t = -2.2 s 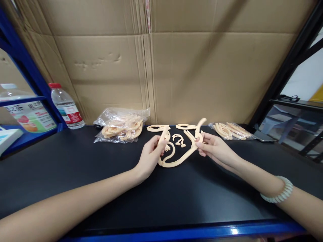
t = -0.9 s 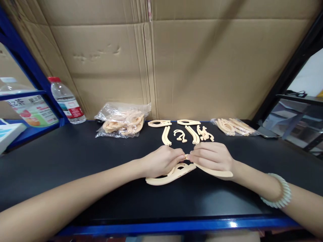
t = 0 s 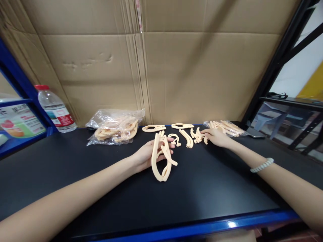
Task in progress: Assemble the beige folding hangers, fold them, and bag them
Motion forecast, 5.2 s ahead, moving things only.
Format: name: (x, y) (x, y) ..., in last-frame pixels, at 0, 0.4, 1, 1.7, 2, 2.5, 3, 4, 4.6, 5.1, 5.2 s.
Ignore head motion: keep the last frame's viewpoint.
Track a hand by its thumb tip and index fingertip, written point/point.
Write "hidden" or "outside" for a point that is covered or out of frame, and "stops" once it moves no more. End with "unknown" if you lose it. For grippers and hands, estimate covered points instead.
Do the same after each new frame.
beige folding hanger: (163, 160) (163, 159) (167, 156) (168, 160) (169, 160) (169, 155) (170, 154) (170, 154) (170, 157) (169, 154) (168, 153)
curved beige hanger arm: hidden hidden hidden hidden hidden (184, 156) (191, 146) (188, 139) stops
left hand: (167, 143)/(173, 140) (166, 144)/(172, 138) (162, 134)/(170, 139) (169, 158)/(171, 143) (170, 158)/(168, 143) (174, 154)/(170, 144) (172, 144)/(170, 150) (170, 144)/(169, 149) (176, 147)/(176, 151) (176, 147)/(178, 145) (174, 146)/(176, 144)
right hand: (205, 133)/(200, 133) (204, 132)/(201, 133) (180, 172)/(172, 167) (179, 168)/(176, 167) (181, 164)/(178, 167) (186, 164)/(184, 167) (186, 157)/(188, 164) (194, 143)/(191, 145) (186, 157)/(176, 158) (184, 154)/(174, 143) (185, 149)/(176, 140)

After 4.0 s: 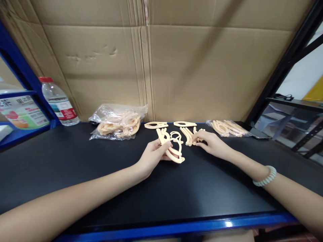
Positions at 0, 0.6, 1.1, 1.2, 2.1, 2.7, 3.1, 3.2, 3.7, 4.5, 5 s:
beige folding hanger: (172, 151) (172, 154) (172, 151) (171, 150) (167, 158) (161, 165) (154, 160) (156, 159) (167, 152) (175, 154) (167, 153)
beige hanger end piece: hidden hidden hidden hidden (200, 166) (202, 161) (205, 127) (205, 130) (207, 133) hidden hidden
left hand: (173, 141)/(172, 146) (179, 144)/(178, 148) (180, 144)/(181, 142) (178, 143)/(179, 141) (174, 151)/(173, 151) (171, 147)/(169, 150) (164, 136)/(164, 145) (163, 136)/(163, 143) (159, 131)/(159, 140) (171, 146)/(172, 137) (177, 161)/(175, 166)
right hand: (196, 142)/(194, 143) (189, 155)/(179, 155) (187, 151)/(178, 140) (189, 147)/(180, 137) (183, 151)/(182, 161) (189, 146)/(190, 154) (206, 128)/(201, 130) (206, 130)/(200, 131) (207, 132)/(197, 130) (186, 162)/(185, 161) (184, 165)/(187, 167)

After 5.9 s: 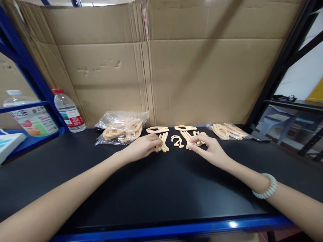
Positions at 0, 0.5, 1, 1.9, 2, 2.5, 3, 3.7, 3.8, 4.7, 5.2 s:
beige folding hanger: (161, 143) (160, 141) (160, 138) (161, 137) (161, 137) (158, 143) stops
beige folding hanger: (157, 130) (157, 130) (157, 130) (157, 130) (157, 130) (159, 129) (159, 129) (171, 130) (178, 141) (170, 158) (173, 161)
beige hanger hook: (194, 144) (180, 143) (179, 142) (177, 140) stops
left hand: (159, 148)/(163, 148) (160, 150)/(166, 148) (164, 152)/(168, 151) (165, 149)/(168, 147) (164, 148)/(168, 146) (155, 135)/(158, 132) (160, 130)/(161, 126) (169, 136)/(170, 123) (175, 149)/(177, 132) (163, 141)/(164, 149) (172, 148)/(176, 153)
right hand: (190, 145)/(191, 146) (179, 146)/(177, 146) (184, 146)/(182, 148) (182, 162)/(181, 163) (182, 162)/(181, 163) (182, 161)/(180, 164) (182, 162)/(180, 163) (184, 140)/(185, 139) (183, 141)/(184, 144) (185, 149)/(186, 155) (189, 144)/(192, 143)

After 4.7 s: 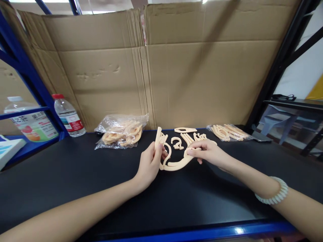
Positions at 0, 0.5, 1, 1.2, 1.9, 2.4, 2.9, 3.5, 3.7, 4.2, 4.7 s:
beige folding hanger: (171, 162) (174, 165) (171, 170) (170, 175) (168, 181) (167, 182) (162, 167) (162, 163) (163, 164) (167, 165) (169, 164)
beige hanger end piece: hidden (197, 132) (198, 142) (203, 148) (202, 158) (205, 175) (206, 121) (212, 140) (211, 140) (212, 141) (215, 143)
left hand: (162, 144)/(165, 152) (172, 151)/(176, 156) (183, 159)/(189, 162) (183, 160)/(184, 167) (180, 162)/(175, 174) (180, 164)/(173, 176) (177, 154)/(180, 159) (170, 150)/(177, 148) (170, 150)/(178, 147) (169, 149)/(175, 144) (162, 140)/(173, 143)
right hand: (185, 152)/(186, 158) (189, 147)/(192, 145) (186, 153)/(187, 152) (187, 155)/(185, 156) (189, 157)/(181, 163) (188, 169)/(181, 173) (208, 130)/(201, 126) (213, 138)/(209, 142) (207, 136)/(201, 135) (199, 141)/(193, 138) (182, 170)/(176, 167)

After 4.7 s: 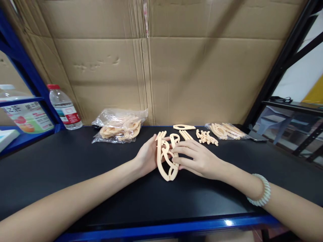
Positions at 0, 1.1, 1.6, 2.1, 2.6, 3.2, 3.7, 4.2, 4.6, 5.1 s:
beige folding hanger: (167, 159) (170, 153) (166, 151) (168, 151) (168, 151) (171, 155) (171, 154) (170, 151) (166, 156) (164, 166)
curved beige hanger arm: hidden (191, 146) (197, 139) (194, 138) (193, 140) hidden hidden hidden (193, 139) (193, 139)
beige hanger end piece: hidden hidden hidden hidden hidden hidden hidden (194, 142) (197, 160) (197, 169)
left hand: (161, 136)/(172, 139) (174, 145)/(175, 152) (168, 142)/(168, 148) (168, 142)/(169, 146) (169, 142)/(170, 146) (181, 157)/(178, 157) (179, 152)/(176, 145) (171, 149)/(172, 142) (170, 151)/(174, 146) (171, 158)/(171, 160)
right hand: (179, 165)/(174, 162) (185, 157)/(185, 162) (188, 153)/(185, 161) (198, 140)/(195, 143) (197, 145)/(194, 146) (188, 151)/(179, 150) (187, 153)/(182, 153) (190, 138)/(190, 135) (183, 151)/(182, 155) (178, 157)/(181, 167)

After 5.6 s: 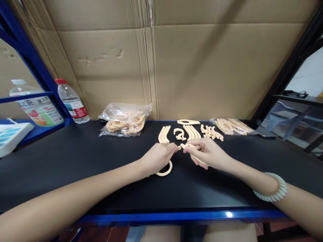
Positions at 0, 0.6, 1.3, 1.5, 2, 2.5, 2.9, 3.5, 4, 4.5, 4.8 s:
beige folding hanger: (166, 162) (165, 163) (175, 150) (173, 150) (172, 149) (173, 142) (170, 144) (167, 147) (162, 130) (159, 136) (159, 137)
beige hanger end piece: (197, 157) (214, 119) (213, 128) hidden hidden hidden hidden hidden hidden hidden hidden
beige hanger hook: hidden hidden hidden hidden hidden hidden hidden (188, 153) (195, 137) (195, 137) (187, 136)
left hand: (177, 148)/(177, 155) (174, 137)/(174, 144) (166, 131)/(166, 137) (165, 130)/(165, 135) (162, 128)/(162, 128) (181, 152)/(186, 149) (180, 152)/(179, 156) (179, 154)/(177, 159) (167, 140)/(171, 142) (159, 144)/(164, 141) (159, 144)/(163, 140)
right hand: (185, 148)/(187, 156) (212, 118)/(207, 119) (214, 128)/(201, 128) (197, 139)/(185, 135) (184, 157)/(184, 155) (184, 154)/(188, 154) (184, 154)/(188, 156) (181, 159)/(185, 157) (190, 136)/(191, 138) (190, 137)/(190, 137) (187, 138)/(185, 136)

